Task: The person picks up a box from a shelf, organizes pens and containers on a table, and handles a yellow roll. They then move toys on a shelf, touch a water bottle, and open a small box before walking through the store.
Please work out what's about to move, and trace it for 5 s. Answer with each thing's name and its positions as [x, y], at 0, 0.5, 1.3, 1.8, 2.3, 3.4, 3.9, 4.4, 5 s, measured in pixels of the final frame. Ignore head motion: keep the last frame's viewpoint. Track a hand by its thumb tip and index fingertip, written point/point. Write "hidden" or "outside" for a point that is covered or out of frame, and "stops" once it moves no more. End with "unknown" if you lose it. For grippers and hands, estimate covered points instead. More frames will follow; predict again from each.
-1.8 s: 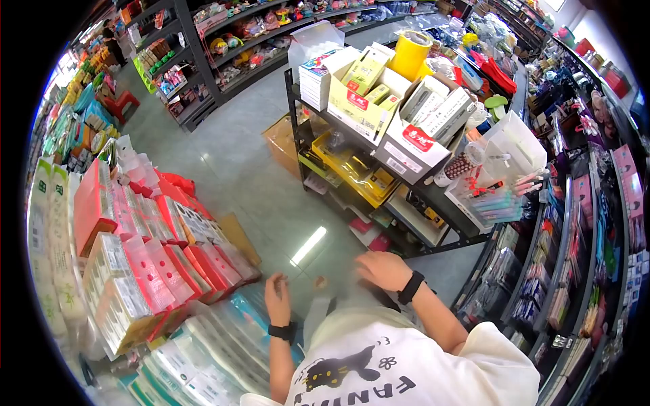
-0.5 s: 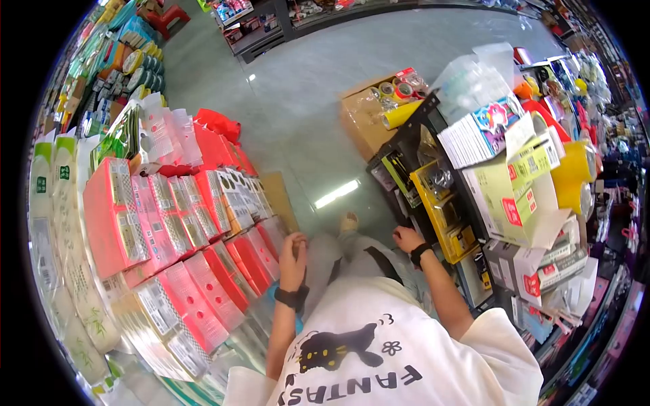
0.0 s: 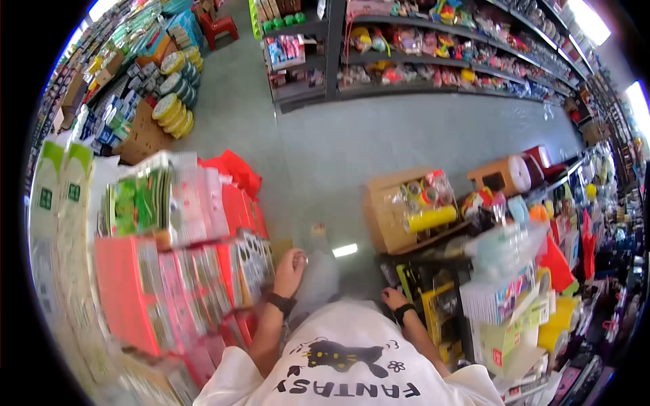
left hand: [301, 259]/[301, 253] [298, 140]/[299, 137] [331, 60]/[330, 61] [356, 25]/[355, 22] outside outside outside outside outside
right hand: [383, 295]/[384, 293] [380, 202]/[377, 205] [402, 117]/[399, 119] [408, 111]/[404, 114] [395, 8]/[400, 2] outside outside outside outside

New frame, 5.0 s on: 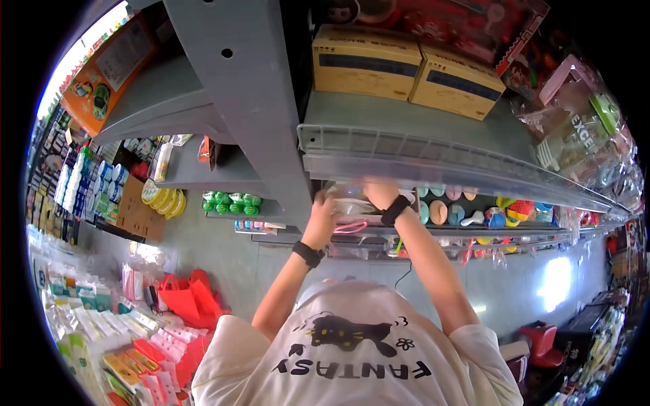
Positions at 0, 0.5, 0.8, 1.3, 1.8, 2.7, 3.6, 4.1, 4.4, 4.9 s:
pink display box of bagged toys: [366, 206] [375, 207] [381, 210] stops
left hand: [339, 214]/[336, 197] [343, 220]/[337, 192] [355, 218]/[367, 196] [379, 184]/[379, 172] [385, 153]/[383, 147] [374, 191]/[369, 183] [448, 247]/[456, 221] [484, 255]/[490, 241] [453, 214]/[456, 200] [433, 208]/[433, 197]
right hand: [360, 182]/[359, 176] [419, 186]/[420, 180] [423, 202]/[421, 190] [428, 180]/[429, 168] [421, 193]/[419, 182] [439, 233]/[440, 221] [478, 296]/[481, 285] [487, 313]/[490, 305] [507, 298]/[508, 292] [517, 281]/[517, 275]

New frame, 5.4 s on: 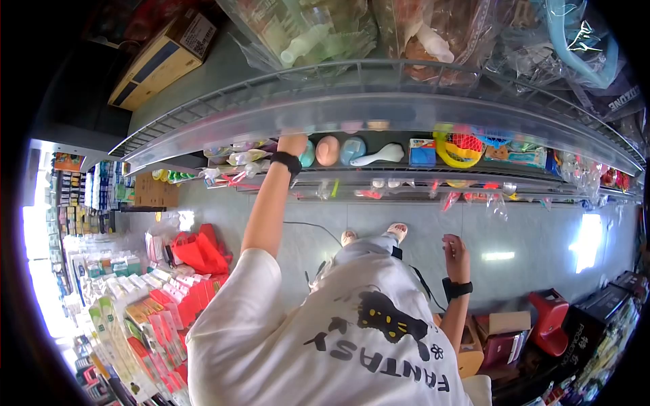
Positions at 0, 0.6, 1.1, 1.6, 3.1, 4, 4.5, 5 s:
left hand: [301, 134]/[301, 129] [307, 128]/[308, 123] [342, 132]/[338, 129] [369, 124]/[368, 114] [583, 244]/[581, 241] [619, 244]/[618, 242] [631, 254]/[631, 252] [634, 246]/[633, 245]
right hand: [448, 245]/[447, 238] [451, 252]/[450, 246] [461, 254]/[459, 249] [472, 260]/[473, 254] [566, 283]/[565, 279] unknown

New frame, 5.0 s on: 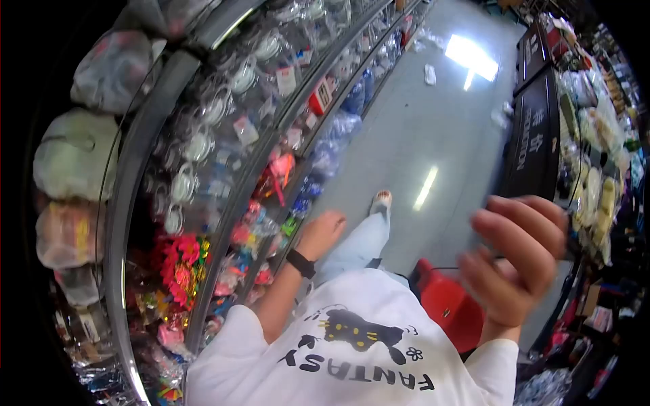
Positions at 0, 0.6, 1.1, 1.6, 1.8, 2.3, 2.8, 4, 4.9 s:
left hand: [343, 224]/[342, 221] [394, 85]/[392, 87] [436, 38]/[432, 41] [456, 19]/[451, 21] [462, 17]/[459, 19] [474, 3]/[472, 5] outside outside outside
right hand: [466, 250]/[465, 255] [474, 188]/[473, 189] [492, 116]/[490, 116] [496, 110]/[493, 109] [499, 117]/[496, 117] [517, 75]/[514, 75] [514, 55]/[512, 56] [478, 1]/[476, 2] outside

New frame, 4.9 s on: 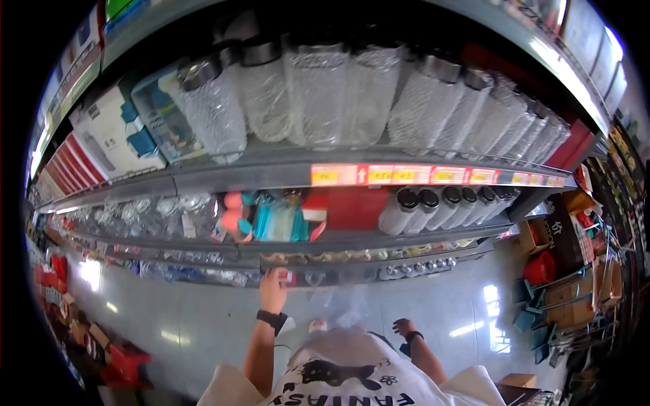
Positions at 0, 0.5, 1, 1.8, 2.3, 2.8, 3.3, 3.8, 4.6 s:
left hand: [281, 282]/[284, 273] [296, 284]/[303, 273] [299, 314]/[307, 302] [225, 395]/[225, 385] [217, 400]/[214, 390] [219, 398]/[218, 389] [221, 401]/[221, 393] [225, 390]/[227, 383] [240, 341]/[241, 331]
right hand: [397, 322]/[392, 323] [405, 324]/[400, 323] [405, 337]/[402, 339] [347, 363]/[344, 363] [330, 362]/[328, 361] [334, 369]/[331, 368] [330, 370]/[329, 369] [319, 332]/[320, 328] [313, 241]/[314, 228]

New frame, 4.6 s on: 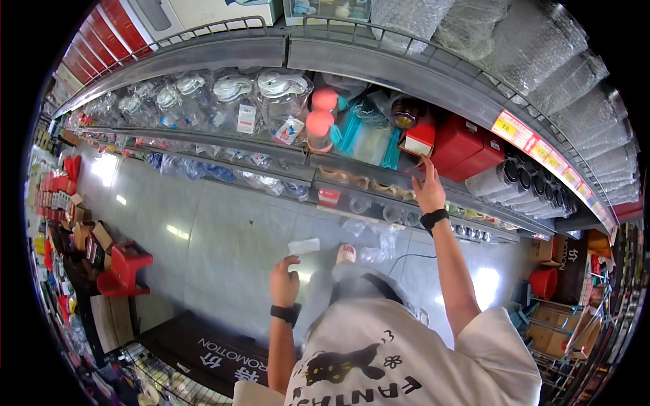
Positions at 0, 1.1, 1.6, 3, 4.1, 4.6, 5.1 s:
small red box with open flap: [418, 138] [424, 143] [432, 145] [428, 161] [420, 146] [419, 165] hidden
plastic-wrapped bottle with dark metallic lid: [405, 113] [405, 113] hidden hidden [440, 130] [437, 140] [426, 143]
left hand: [290, 275]/[296, 262] [354, 177]/[359, 165] [391, 167]/[393, 145] [405, 122]/[415, 99] [417, 134]/[433, 115] [423, 161]/[443, 140] [406, 165]/[409, 153]
right hand: [416, 178]/[423, 164] [452, 178]/[450, 176] [484, 163]/[479, 162] [438, 216]/[441, 211] [414, 166]/[422, 160] [423, 185]/[432, 169] [415, 204]/[424, 187]

